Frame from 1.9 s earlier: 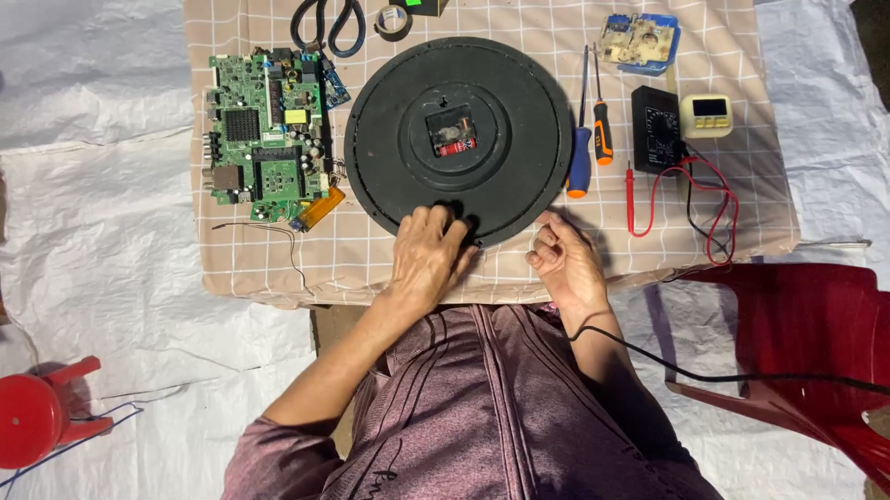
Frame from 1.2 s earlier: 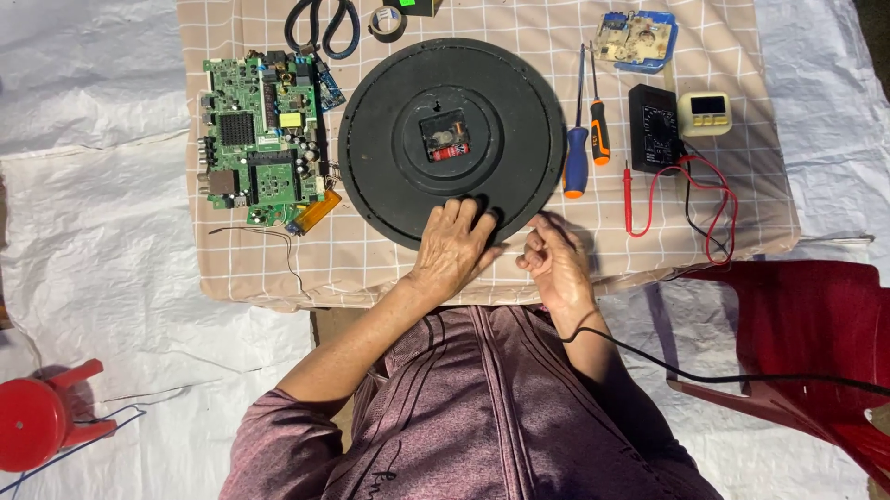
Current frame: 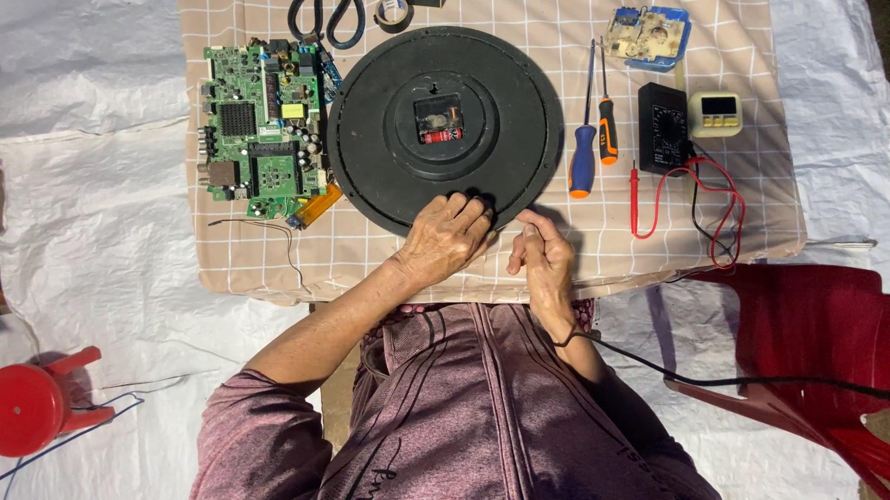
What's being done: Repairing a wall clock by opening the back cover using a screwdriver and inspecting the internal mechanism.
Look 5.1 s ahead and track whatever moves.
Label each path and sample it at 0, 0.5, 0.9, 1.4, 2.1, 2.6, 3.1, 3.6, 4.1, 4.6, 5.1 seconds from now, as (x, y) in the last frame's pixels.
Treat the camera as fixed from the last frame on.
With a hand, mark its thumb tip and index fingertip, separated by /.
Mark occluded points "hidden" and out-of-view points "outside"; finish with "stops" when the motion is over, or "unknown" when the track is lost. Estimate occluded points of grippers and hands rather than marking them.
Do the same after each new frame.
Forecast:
blue-handled screwdriver: (585, 135) (585, 135) (585, 135) (585, 135) (585, 135) (585, 135) (585, 135) (585, 135) (581, 121) (579, 108) (579, 108)
left hand: (498, 227)/(485, 223) (497, 224)/(483, 223) (490, 225)/(479, 224) (487, 222)/(473, 225) (487, 214)/(476, 216) (483, 228)/(475, 228) (481, 255)/(474, 244) (478, 260)/(476, 245) (477, 260)/(474, 244) (472, 254)/(435, 212) (457, 257)/(368, 212)
right hand: (530, 231)/(519, 216) (519, 232)/(507, 221) (541, 225)/(528, 217) (551, 101)/(558, 79) (508, 53)/(533, 77) (539, 73)/(545, 90) (562, 89)/(556, 94) (579, 150)/(595, 124) (583, 163)/(595, 136) (552, 137)/(564, 113) (531, 117)/(541, 91)

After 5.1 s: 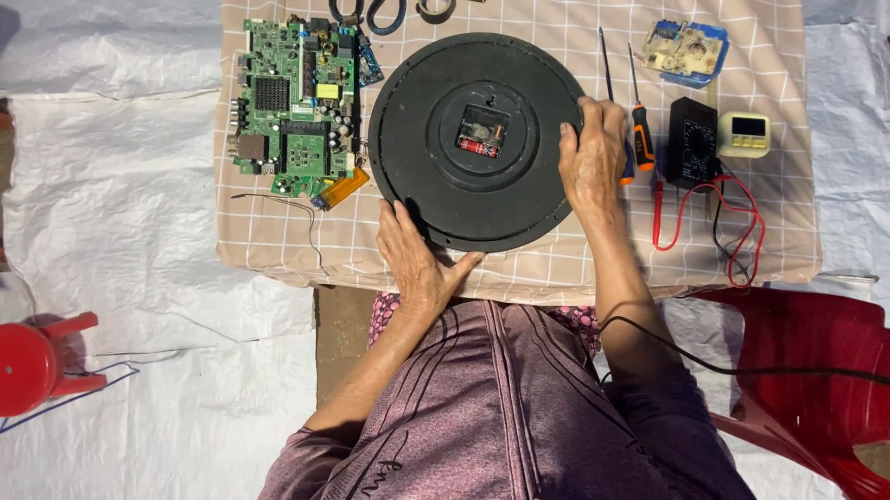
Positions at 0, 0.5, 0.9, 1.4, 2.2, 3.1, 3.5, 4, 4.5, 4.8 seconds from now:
left hand: (479, 257)/(398, 203) (475, 249)/(389, 203) (470, 253)/(393, 188) (459, 246)/(376, 173) (431, 214)/(421, 201) (454, 220)/(439, 208) (453, 224)/(436, 209) (418, 216)/(382, 189) (408, 216)/(399, 202) (435, 236)/(436, 227)
right hand: (566, 125)/(580, 100) (517, 48)/(528, 37) (552, 71)/(568, 65) (560, 81)/(573, 68) (465, 188)/(473, 165) (470, 226)/(472, 205) (465, 227)/(467, 209) (461, 232)/(467, 216) (462, 234)/(470, 225) (466, 232)/(472, 234)

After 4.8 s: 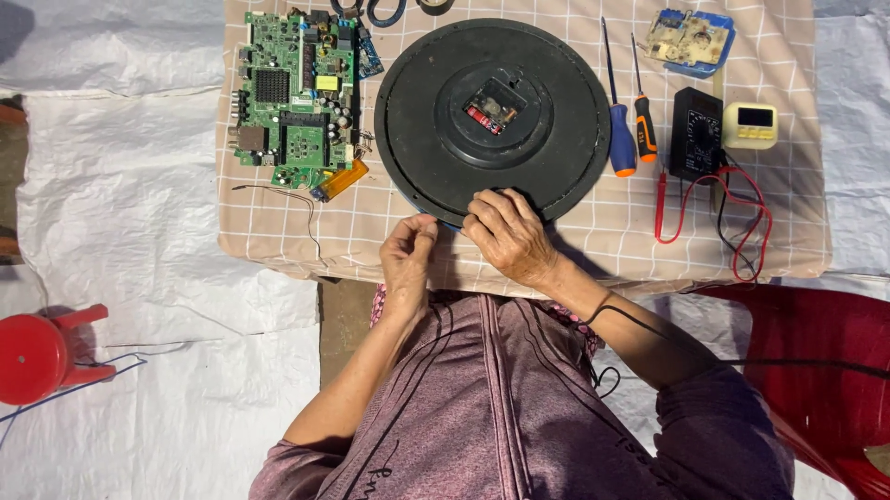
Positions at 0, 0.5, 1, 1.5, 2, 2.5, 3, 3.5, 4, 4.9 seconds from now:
round black wall clock: (492, 125) (496, 123) (497, 124) (488, 124) (491, 137) (488, 140) (482, 139) (473, 142) (495, 149) (492, 142)
left hand: (433, 225)/(434, 217) (425, 222)/(435, 226) (418, 223)/(433, 228) (405, 220)/(415, 222) (390, 212)/(400, 209) (415, 243)/(417, 237) (404, 229)/(409, 227) (404, 228)/(389, 220) (391, 196)/(379, 183) (387, 126)/(381, 116)
right hand: (462, 220)/(469, 222) (462, 228)/(473, 217) (595, 183)/(589, 186) (577, 181)/(580, 191) (560, 221)/(567, 231) (559, 217)/(554, 234) (609, 180)/(604, 177) (575, 123)/(581, 124) (604, 182)/(600, 184) (560, 222)/(564, 231)

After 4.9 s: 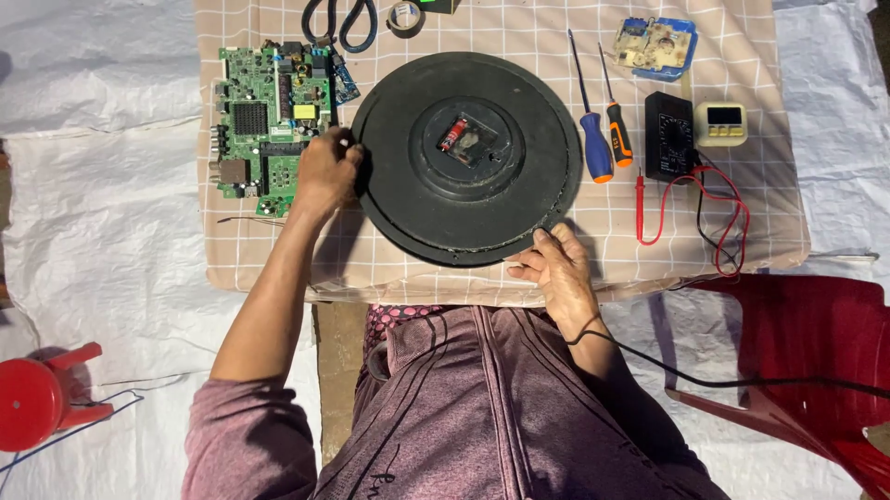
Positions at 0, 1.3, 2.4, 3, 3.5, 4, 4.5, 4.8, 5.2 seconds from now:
round black wall clock: (466, 158) (452, 158) (443, 157) (466, 170) (446, 141) (442, 140) (439, 140) (440, 140) (457, 142)
left hand: (362, 149)/(356, 140) (434, 249)/(438, 270) (429, 253)/(431, 256) (416, 258)/(421, 258) (378, 208)/(373, 222) (377, 214)/(380, 214) (387, 224)/(379, 208) (384, 224)/(382, 207) (380, 210)/(361, 191)
right hand: (539, 232)/(543, 240) (503, 252)/(492, 262) (552, 150)/(554, 159) (575, 201)/(572, 215) (539, 213)/(531, 222) (567, 155)/(563, 149) (538, 74)/(543, 58) (504, 53)/(515, 74) (539, 81)/(556, 101)

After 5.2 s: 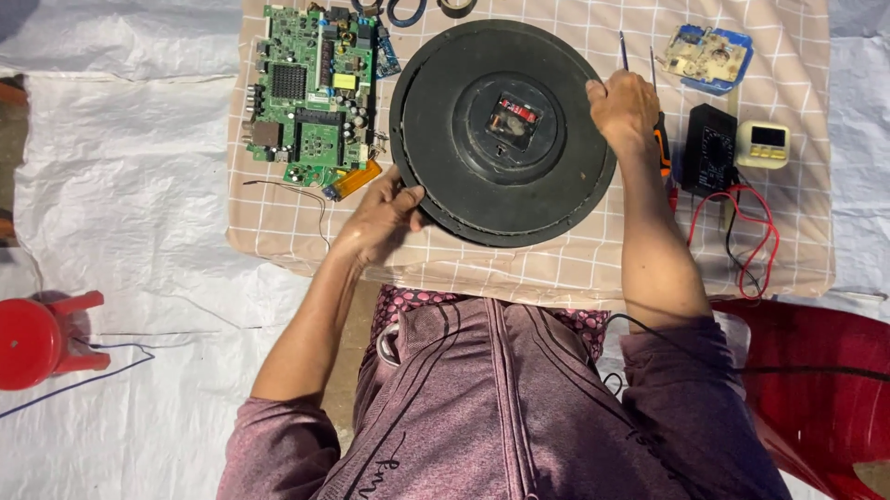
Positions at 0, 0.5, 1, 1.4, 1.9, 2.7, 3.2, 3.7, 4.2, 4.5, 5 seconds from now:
round black wall clock: (502, 132) (510, 115) (509, 115) (510, 119) (510, 120) (507, 119) (502, 121) (500, 119) (504, 125) stops
left hand: (419, 191)/(398, 170) (419, 155)/(404, 161) (426, 184)/(427, 177) (442, 202)/(442, 198) (446, 201)/(445, 194) (437, 194)/(440, 185) (449, 203)/(444, 192) (447, 200)/(448, 198) (451, 198)/(455, 195) (450, 200)/(455, 195) (451, 206)/(454, 210)
right hand: (591, 79)/(605, 101) (658, 84)/(653, 77) (614, 190)/(611, 181) (604, 191)/(610, 177) (609, 199)/(610, 182) (587, 224)/(583, 225) (584, 225)/(578, 224) (581, 223)/(575, 221) (580, 227)/(577, 221) (562, 234)/(557, 227) (550, 243)/(544, 231)

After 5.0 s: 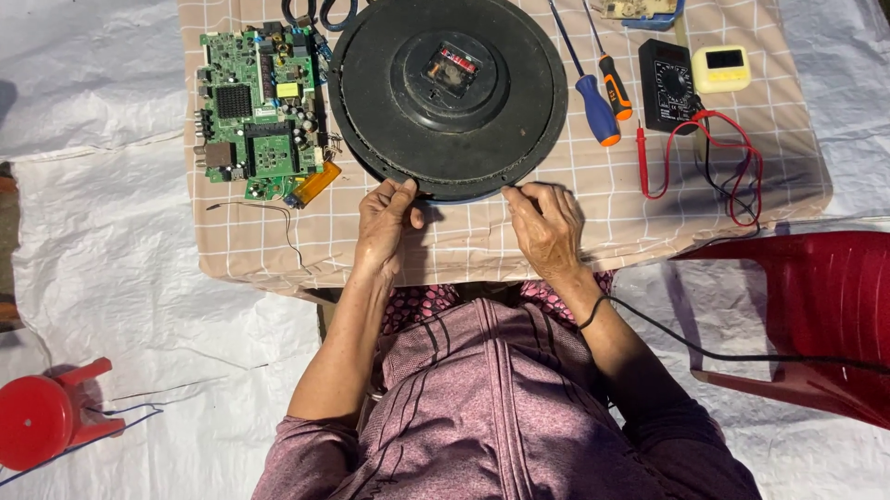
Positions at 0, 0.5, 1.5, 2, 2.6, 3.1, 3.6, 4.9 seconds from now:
right hand: (513, 200)/(504, 190) (515, 199)/(507, 189) (518, 196)/(507, 185) (518, 195)/(505, 186) (518, 196)/(504, 185) (583, 150)/(597, 122) (592, 130)/(616, 98) (603, 140)/(624, 114)

